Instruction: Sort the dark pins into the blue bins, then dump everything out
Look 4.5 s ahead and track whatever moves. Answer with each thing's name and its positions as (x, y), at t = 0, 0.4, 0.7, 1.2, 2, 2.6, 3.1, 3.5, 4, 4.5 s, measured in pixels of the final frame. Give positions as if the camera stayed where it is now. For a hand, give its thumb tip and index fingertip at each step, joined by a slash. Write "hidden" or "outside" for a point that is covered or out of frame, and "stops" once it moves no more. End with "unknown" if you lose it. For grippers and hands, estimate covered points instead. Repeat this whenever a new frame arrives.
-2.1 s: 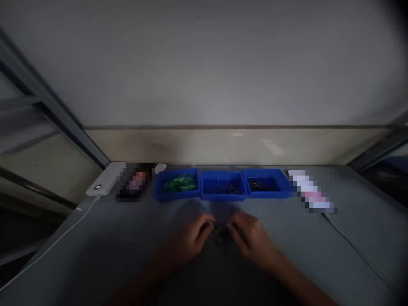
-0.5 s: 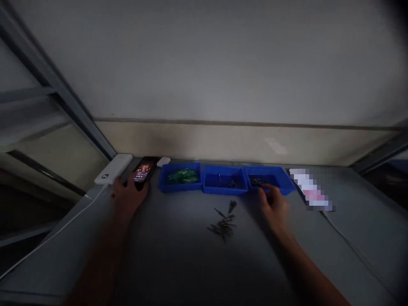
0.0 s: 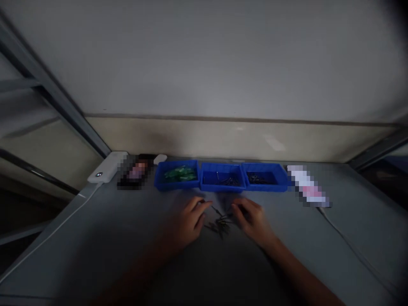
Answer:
dark metal pin: (217, 211) (217, 212) (216, 211) (219, 211) (264, 188) (250, 186) hidden hidden hidden hidden
left hand: (205, 217)/(214, 206) (213, 210)/(213, 211) (210, 210)/(211, 211) (212, 212)/(213, 214) (212, 229)/(217, 226) (211, 222)/(213, 225) (208, 212)/(213, 210) (211, 212)/(215, 208) (215, 213)/(216, 211) (218, 212)/(216, 214)
right hand: (235, 209)/(233, 208) (225, 216)/(223, 214) (223, 215)/(220, 213) (226, 210)/(227, 217) (263, 189)/(261, 194) (253, 191)/(252, 186) (227, 215)/(224, 211) (221, 215)/(219, 216) (227, 213)/(227, 218) (229, 217)/(228, 214)

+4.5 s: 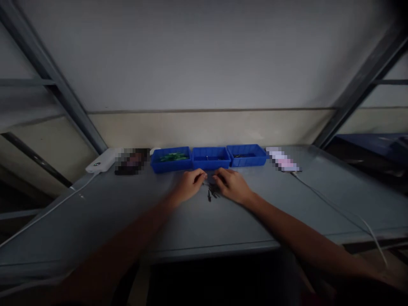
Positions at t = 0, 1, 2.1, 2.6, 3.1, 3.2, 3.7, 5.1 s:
dark metal pin: (210, 176) (213, 175) (212, 178) (219, 175) (216, 176) (217, 170) (204, 170) (203, 170)
right hand: (217, 178)/(216, 179) (219, 176)/(218, 176) (220, 182)/(219, 178) (223, 181)/(221, 177) (221, 176)/(220, 177) (221, 173)/(219, 174) (209, 170)/(208, 170) (249, 234)/(245, 224)

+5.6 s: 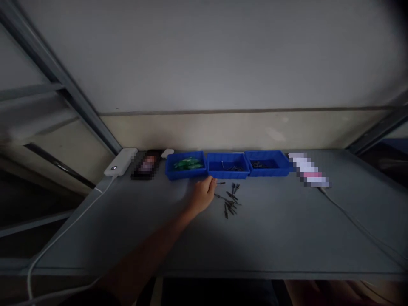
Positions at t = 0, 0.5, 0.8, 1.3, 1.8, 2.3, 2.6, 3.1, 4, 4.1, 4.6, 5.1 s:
dark metal pin: (221, 183) (221, 184) (222, 184) (222, 186) (226, 185) (230, 183) (229, 188) (227, 188) (228, 188) (228, 189) (245, 178) (267, 170)
left hand: (216, 180)/(215, 188) (216, 181)/(215, 188) (217, 181)/(215, 190) (219, 183)/(217, 191) (222, 183)/(219, 191) (228, 186)/(221, 192) (226, 189)/(218, 195) (224, 188)/(217, 195) (224, 190)/(223, 190) (224, 190)/(224, 191) (225, 193)/(225, 193) (221, 195)/(223, 193)

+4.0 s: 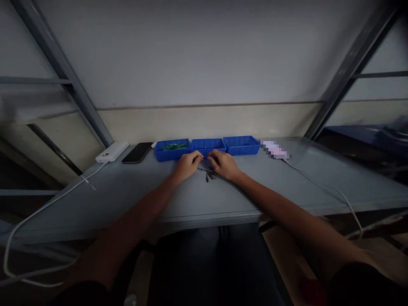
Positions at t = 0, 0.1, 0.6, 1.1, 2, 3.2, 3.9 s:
dark metal pin: (206, 157) (206, 158) (220, 149) (239, 146) hidden hidden hidden
dark metal pin: (202, 170) (202, 170) (202, 170) (204, 168) (205, 160) (206, 158) (207, 157)
left hand: (202, 157)/(203, 161) (202, 157)/(203, 161) (204, 162)/(205, 165) (202, 167)/(204, 166) (203, 158)/(201, 163) stops
right hand: (209, 158)/(208, 157) (210, 158)/(208, 157) (221, 150)/(221, 149) (241, 145)/(241, 146) (208, 163)/(207, 163) (213, 158)/(211, 159) (213, 157)/(212, 158)

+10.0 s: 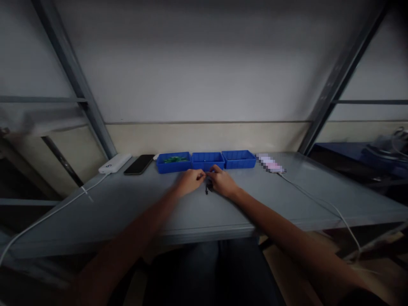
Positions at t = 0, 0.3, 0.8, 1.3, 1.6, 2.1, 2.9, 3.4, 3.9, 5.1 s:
dark metal pin: (208, 174) (209, 175) (207, 174) (208, 174) (207, 171) (208, 171) (226, 164) (242, 161) (241, 160) hidden
right hand: (213, 180)/(205, 176) (214, 179)/(210, 178) (213, 177)/(207, 176) (215, 178)/(208, 176) (215, 177)/(207, 170) (214, 174)/(210, 170) (228, 165)/(226, 166) (246, 161)/(245, 162) (242, 159)/(242, 160) (212, 179)/(213, 178)

